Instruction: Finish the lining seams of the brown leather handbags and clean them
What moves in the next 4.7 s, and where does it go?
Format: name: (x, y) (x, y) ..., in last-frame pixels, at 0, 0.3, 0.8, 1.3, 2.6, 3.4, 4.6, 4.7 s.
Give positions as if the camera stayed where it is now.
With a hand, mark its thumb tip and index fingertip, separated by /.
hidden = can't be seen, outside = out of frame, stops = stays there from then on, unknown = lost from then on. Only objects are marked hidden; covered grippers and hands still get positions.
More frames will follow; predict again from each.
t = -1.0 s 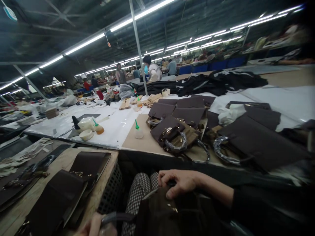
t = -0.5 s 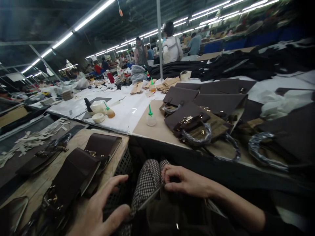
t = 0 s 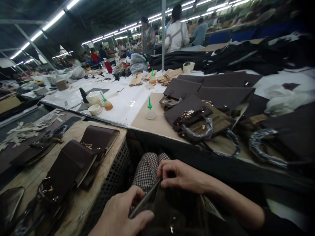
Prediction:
brown leather handbag with olive lining: (170, 212) (163, 208) (159, 208) (149, 215) (161, 207) (171, 215) (175, 203) (174, 203)
left hand: (148, 214)/(144, 206) (141, 208)/(140, 202) (140, 200)/(143, 200) (142, 199)/(138, 199) (156, 192)/(152, 186) (162, 196)/(165, 187) (162, 189)/(163, 182) (161, 189)/(162, 183)
right hand: (162, 187)/(170, 185) (163, 185)/(168, 186) (161, 181)/(164, 183) (155, 183)/(158, 185) (169, 183)/(164, 169) outside/(194, 178) (188, 189)/(185, 184) (188, 189)/(184, 184)

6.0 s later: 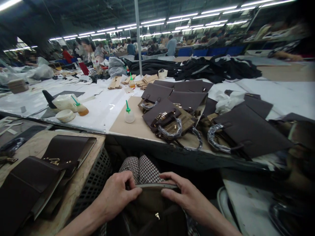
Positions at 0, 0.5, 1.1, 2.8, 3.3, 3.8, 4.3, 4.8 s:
brown leather handbag with olive lining: (155, 212) (156, 212) (156, 212) (143, 202) (143, 200) (142, 199) (142, 198) (145, 205)
left hand: (138, 189)/(133, 192) (141, 186)/(134, 190) (142, 185)/(137, 190) (121, 186)/(123, 187) unknown
right hand: (162, 191)/(159, 181) (163, 189)/(158, 183) (163, 187)/(158, 183) (126, 182)/(126, 189) unknown

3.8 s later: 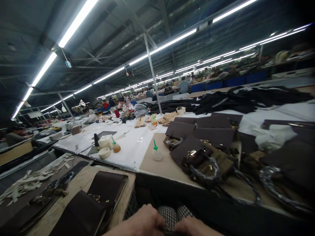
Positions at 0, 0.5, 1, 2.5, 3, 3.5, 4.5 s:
left hand: outside (175, 217)/(173, 226) outside outside/(139, 219) outside outside outside
right hand: outside outside (179, 222)/(185, 232) unknown

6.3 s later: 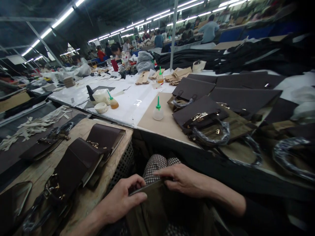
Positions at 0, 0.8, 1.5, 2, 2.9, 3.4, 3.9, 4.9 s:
brown leather handbag with olive lining: (166, 210) (163, 215) (174, 215) (186, 212) (191, 221) (195, 222) (201, 221) (194, 218)
left hand: (147, 197)/(147, 192) (134, 200)/(136, 202) (166, 192)/(168, 187) (166, 196)/(172, 190) (197, 204)/(206, 199) (198, 206)/(197, 209) (195, 197)/(190, 199) (194, 189)/(186, 189)
right hand: (169, 184)/(157, 181) (166, 188)/(163, 194) (179, 193)/(170, 177) (226, 220)/(211, 185) (223, 228)/(207, 203) (221, 222)/(205, 201) (224, 210)/(205, 200) (217, 208)/(203, 200)

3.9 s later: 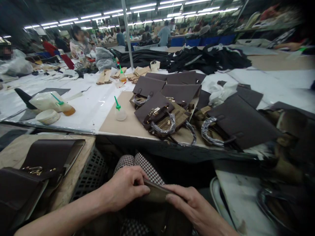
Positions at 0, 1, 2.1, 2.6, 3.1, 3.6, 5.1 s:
brown leather handbag with olive lining: (150, 214) (146, 212) (138, 224) (131, 209) (130, 208) (127, 210) (131, 207)
left hand: (148, 191)/(142, 196) (147, 183)/(140, 186) (147, 195)/(147, 182) (127, 189)/(132, 186) (126, 189)/(126, 190) (122, 190)/(125, 191) (121, 191)/(121, 187)
right hand: (166, 195)/(156, 190) (163, 194)/(155, 190) (147, 205)/(140, 191) (149, 192)/(130, 184) (134, 186)/(131, 189) (134, 185)/(131, 190) (127, 186)/(128, 190)

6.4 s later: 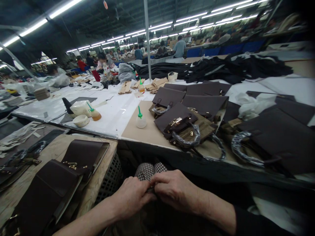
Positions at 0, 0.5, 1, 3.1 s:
brown leather handbag with olive lining: (157, 218) (158, 218) (160, 217) (162, 235)
left hand: (154, 197)/(152, 192) (152, 196)/(143, 203) (154, 199)/(154, 196) (133, 225)/(138, 213)
right hand: (159, 195)/(159, 198) (157, 194)/(157, 184) (162, 194)/(160, 198) (198, 216)/(207, 226)

